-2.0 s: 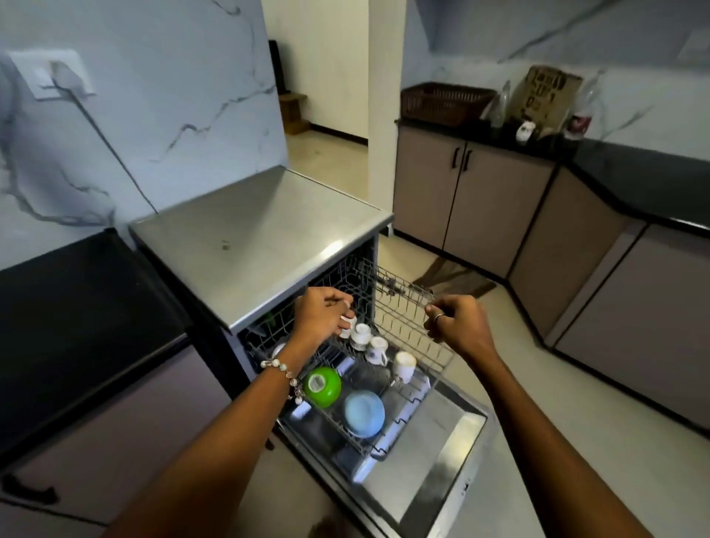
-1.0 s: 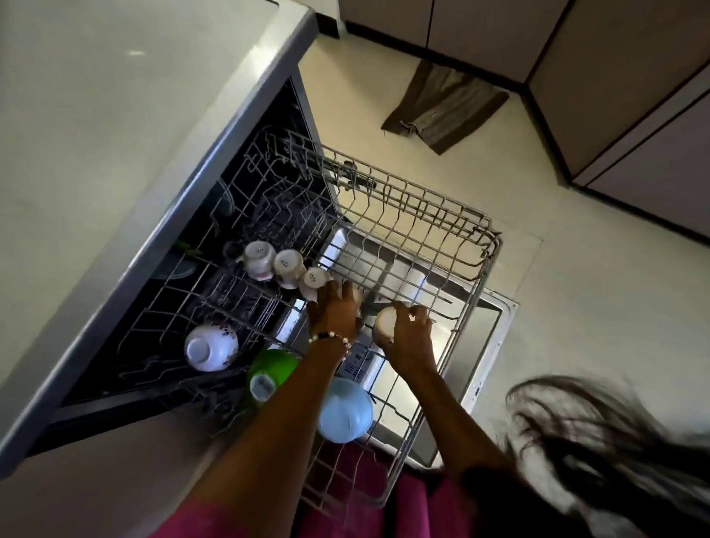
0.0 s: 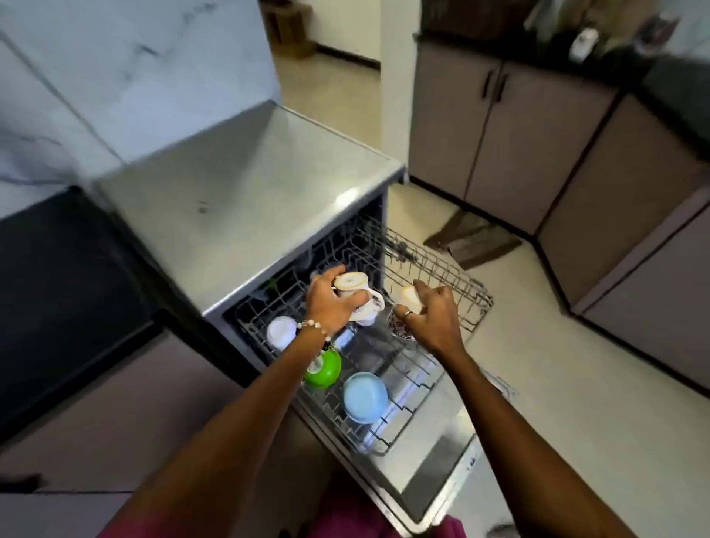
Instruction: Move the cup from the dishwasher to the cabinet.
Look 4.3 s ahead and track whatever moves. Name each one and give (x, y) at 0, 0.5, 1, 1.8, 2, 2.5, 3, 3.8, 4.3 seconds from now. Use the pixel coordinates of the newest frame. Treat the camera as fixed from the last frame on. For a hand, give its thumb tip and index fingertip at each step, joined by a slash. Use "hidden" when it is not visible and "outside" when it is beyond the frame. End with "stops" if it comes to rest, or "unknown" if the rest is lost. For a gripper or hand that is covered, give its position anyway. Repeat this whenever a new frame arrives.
white cup with blue flower: (355, 295) outside hidden hidden outside outside outside outside outside
floral patterned mug: (408, 305) (100, 229) outside hidden outside outside outside outside outside
left hand: (367, 295)/(352, 273) outside unknown
right hand: (397, 308)/(412, 284) (71, 228)/(115, 147) outside unknown

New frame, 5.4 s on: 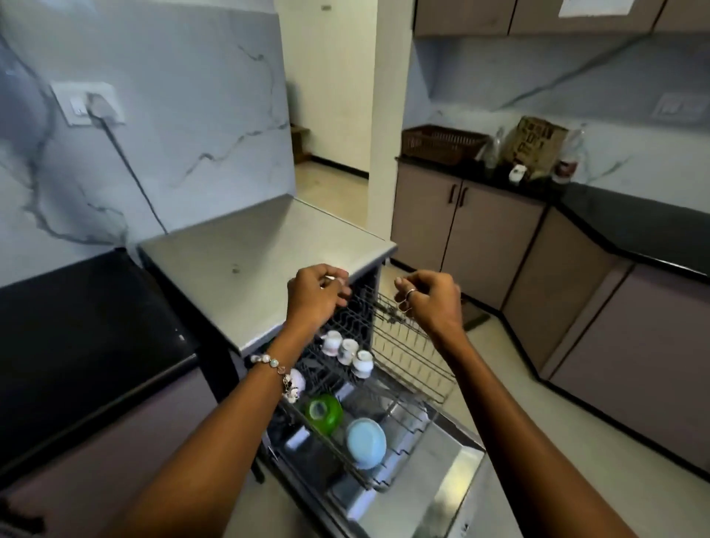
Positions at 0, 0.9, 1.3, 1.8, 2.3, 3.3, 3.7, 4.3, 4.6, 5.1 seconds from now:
white cup with patterned rim: (363, 364) (363, 364) (360, 359) (370, 354) (406, 337) outside outside outside outside outside
white cup with blue flower: (347, 352) (347, 352) (350, 349) (355, 343) (375, 332) outside outside outside outside outside
left hand: (335, 284)/(346, 281) (348, 341)/(346, 339) (349, 360)/(351, 340) (360, 353)/(356, 335) (386, 338)/(369, 321) outside outside outside outside outside
right hand: (398, 279)/(395, 287) (376, 352)/(379, 347) (359, 366)/(364, 351) (366, 355)/(375, 344) (403, 326)/(412, 316) outside outside outside outside outside

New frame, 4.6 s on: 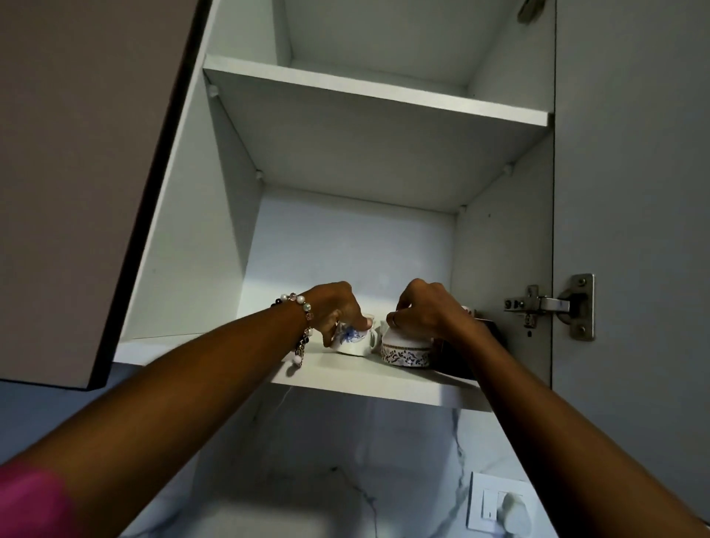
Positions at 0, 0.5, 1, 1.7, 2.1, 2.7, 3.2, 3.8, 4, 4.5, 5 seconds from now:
left hand: (371, 329)/(348, 322) (380, 341)/(357, 334) (360, 326)/(352, 296) outside unknown
right hand: (386, 315)/(397, 311) (396, 316)/(402, 307) (406, 327)/(410, 310) unknown

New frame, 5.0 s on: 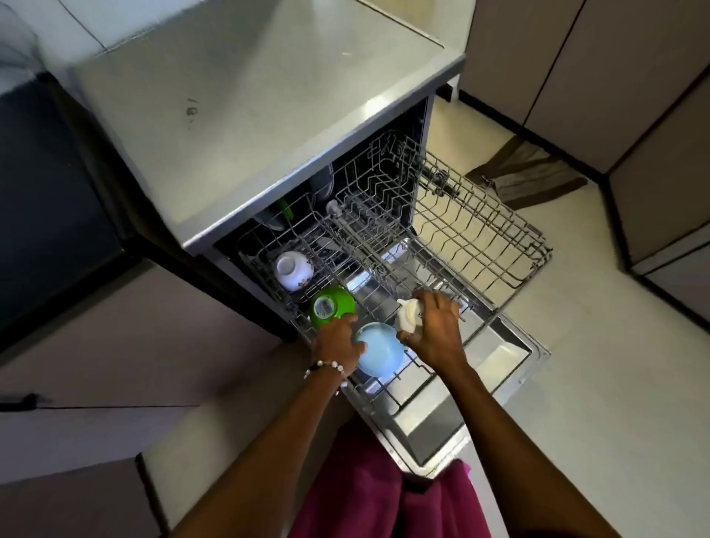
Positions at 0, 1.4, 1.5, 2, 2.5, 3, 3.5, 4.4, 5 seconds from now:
white cup with pink flower: (409, 316) (317, 235) (219, 209) hidden hidden hidden hidden hidden hidden
light blue bowl: (378, 349) (238, 262) (122, 240) hidden hidden hidden hidden hidden hidden
left hand: (366, 344)/(355, 319) (245, 298)/(184, 229) (112, 275)/(33, 197) unknown
right hand: (398, 337)/(413, 298) (290, 260)/(326, 199) (186, 232)/(232, 143) unknown

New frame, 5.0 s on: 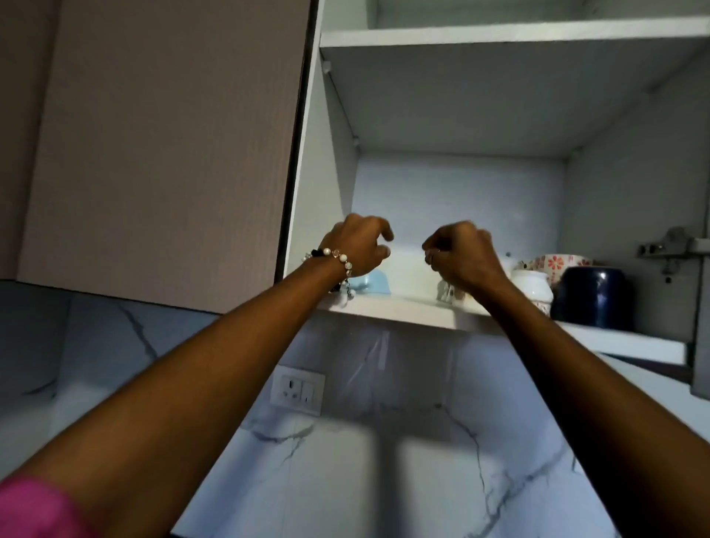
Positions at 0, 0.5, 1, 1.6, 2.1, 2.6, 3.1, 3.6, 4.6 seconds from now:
left hand: (387, 248)/(387, 237) (569, 461)/(585, 465) unknown
right hand: (438, 251)/(425, 250) outside unknown

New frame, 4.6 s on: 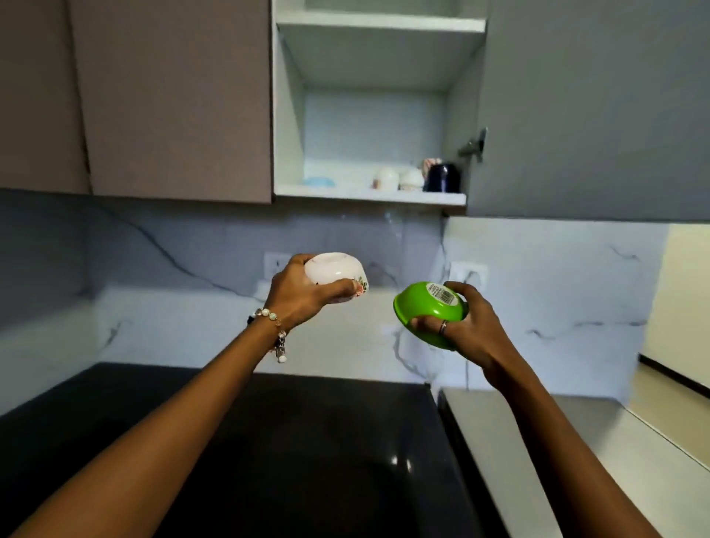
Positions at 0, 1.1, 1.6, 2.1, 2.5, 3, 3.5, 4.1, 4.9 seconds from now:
green bowl: (429, 313) (347, 148) (348, 182) (348, 185) (348, 184) (348, 184) (348, 184) (348, 184) hidden
white floral bowl: (336, 274) (325, 176) (318, 179) (316, 179) (313, 179) (313, 179) (313, 179) (313, 179) hidden
cabinet door with taped drawing: (593, 109) (593, 109) (593, 109) (593, 109) (593, 109) (593, 109) (593, 109) (697, 25) (433, 53)
left hand: (352, 283)/(322, 256) (337, 175)/(314, 172) (328, 178)/(310, 176) (324, 179)/(304, 166) (308, 171)/(306, 161) (329, 183)/(333, 182) (447, 192)/(457, 193) (640, 116)/(642, 124) (343, 100)/(312, 19)
right hand: (413, 320)/(442, 283) (329, 145)/(353, 134) (329, 179)/(344, 180) (329, 182)/(349, 175) (350, 173)/(353, 166) (389, 182)/(385, 184) (550, 224)/(547, 227) (648, 196)/(651, 193) (366, 229)/(379, 159)

